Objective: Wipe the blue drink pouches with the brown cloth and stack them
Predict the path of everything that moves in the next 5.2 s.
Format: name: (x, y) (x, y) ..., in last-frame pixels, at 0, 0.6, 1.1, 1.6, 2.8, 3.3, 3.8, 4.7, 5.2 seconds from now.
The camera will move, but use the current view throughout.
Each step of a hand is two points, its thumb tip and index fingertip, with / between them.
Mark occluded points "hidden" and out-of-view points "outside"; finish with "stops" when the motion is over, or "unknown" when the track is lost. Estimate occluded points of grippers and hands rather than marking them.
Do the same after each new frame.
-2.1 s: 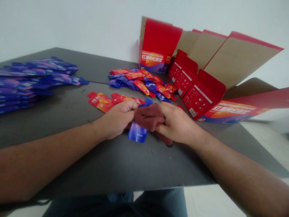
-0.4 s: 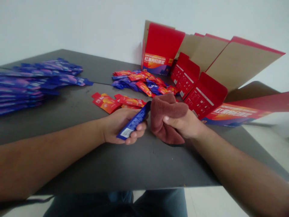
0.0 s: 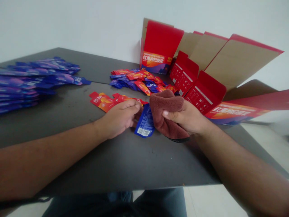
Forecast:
brown cloth: (164, 115) (168, 102) (154, 114) (148, 125) (154, 111) (161, 104) (157, 108) (150, 115) (155, 110)
blue drink pouch: (146, 121) (147, 123) (144, 128) (146, 109) (143, 128) (144, 123) (143, 125) stops
left hand: (145, 108)/(142, 111) (144, 116)/(140, 118) (145, 116)/(140, 116) (145, 115)/(139, 115) (145, 117)/(140, 117) (142, 113)/(138, 114) (143, 115)/(140, 117) unknown
right hand: (161, 113)/(157, 108) (162, 107)/(161, 101) (160, 119)/(159, 116) (158, 127)/(155, 124) (161, 118)/(158, 113) (164, 110)/(162, 103) unknown

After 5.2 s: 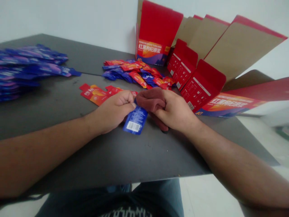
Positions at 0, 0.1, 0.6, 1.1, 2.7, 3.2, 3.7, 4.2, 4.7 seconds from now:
brown cloth: (151, 101) (139, 121) (151, 101) (156, 96) (156, 97) (155, 98) stops
blue drink pouch: (136, 118) (139, 100) (136, 118) (137, 116) (73, 39) (83, 55) hidden hidden hidden
left hand: (137, 106)/(132, 106) (135, 104)/(130, 104) (138, 106)/(132, 106) (137, 106)/(132, 106) (75, 40)/(67, 39) (86, 62)/(80, 60) (100, 68)/(98, 68) (110, 73)/(106, 74) unknown
right hand: (153, 108)/(150, 101) (148, 124)/(146, 121) (154, 107)/(150, 101) (157, 102)/(153, 94) (154, 99)/(151, 90) unknown

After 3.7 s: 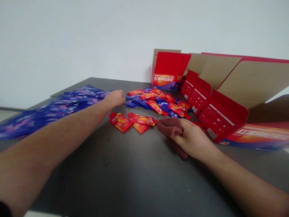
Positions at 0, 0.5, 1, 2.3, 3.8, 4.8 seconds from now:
brown cloth: (171, 129) (170, 129) (172, 132) (168, 137) (162, 143) (162, 141)
blue drink pouch: (131, 104) (131, 105) hidden (148, 144) (149, 150) (150, 155)
left hand: (125, 100)/(123, 100) (132, 103)/(128, 104) unknown

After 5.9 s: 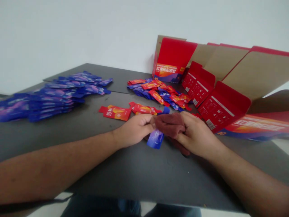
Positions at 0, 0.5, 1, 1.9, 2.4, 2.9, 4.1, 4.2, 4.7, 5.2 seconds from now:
brown cloth: (170, 125) (167, 128) (161, 142) (162, 142) (166, 133) (163, 136) (167, 129) (164, 133) (164, 131) (159, 147)
blue drink pouch: (157, 137) (154, 136) (161, 121) (161, 120) (159, 119) (160, 119) (156, 120) (157, 118) (159, 117) (161, 121)
left hand: (160, 127)/(157, 130) (157, 125)/(151, 128) (156, 124)/(151, 128) (157, 123)/(151, 128) (157, 123)/(151, 127) (157, 123)/(151, 127) (153, 120)/(149, 123) (154, 120)/(148, 123) (154, 121)/(149, 125) (156, 123)/(151, 128)
right hand: (173, 131)/(174, 130) (171, 135)/(173, 134) (171, 140)/(168, 138) (171, 140)/(168, 139) (173, 137)/(171, 135) (172, 139)/(170, 137) (173, 134)/(174, 131) (170, 137)/(171, 135) (170, 136)/(170, 133) (168, 143)/(165, 140)

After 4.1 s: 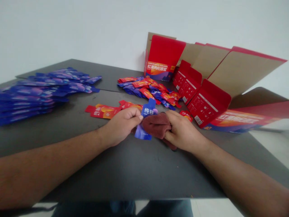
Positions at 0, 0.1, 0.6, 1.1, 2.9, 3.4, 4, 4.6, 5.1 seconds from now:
brown cloth: (156, 126) (153, 130) (154, 129) (148, 144) (163, 119) (156, 128) (177, 110) (171, 129) (172, 124)
blue drink pouch: (145, 118) (146, 115) (148, 115) (150, 118) (146, 133) (143, 135) (151, 131) (140, 134) (152, 130)
left hand: (143, 118)/(138, 121) (143, 117)/(138, 121) (144, 119)/(139, 123) (145, 121)/(140, 126) (146, 125)/(140, 129) (145, 123)/(138, 126) (148, 124)/(140, 126) (148, 125)/(147, 135) (148, 121)/(145, 126)
right hand: (162, 130)/(163, 128) (160, 134)/(160, 132) (160, 133)/(159, 130) (157, 140)/(154, 137) (164, 125)/(156, 115) (161, 134)/(157, 129) (173, 106)/(172, 102) (170, 133)/(165, 127) (169, 124)/(164, 118)

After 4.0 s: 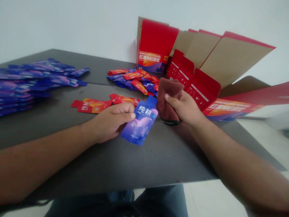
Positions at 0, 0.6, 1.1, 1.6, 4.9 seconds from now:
brown cloth: (168, 101) (160, 119) (160, 114) (158, 115) (148, 118)
blue drink pouch: (140, 122) (129, 126) (142, 122) (140, 126) (138, 128)
left hand: (137, 115)/(129, 118) (137, 117)/(136, 127) (138, 112)/(135, 118) (138, 118)/(132, 122) (137, 117)/(131, 118)
right hand: (163, 96)/(163, 92) (157, 122)/(155, 118) (157, 113)/(154, 109) (154, 111)/(150, 107) (155, 122)/(154, 119)

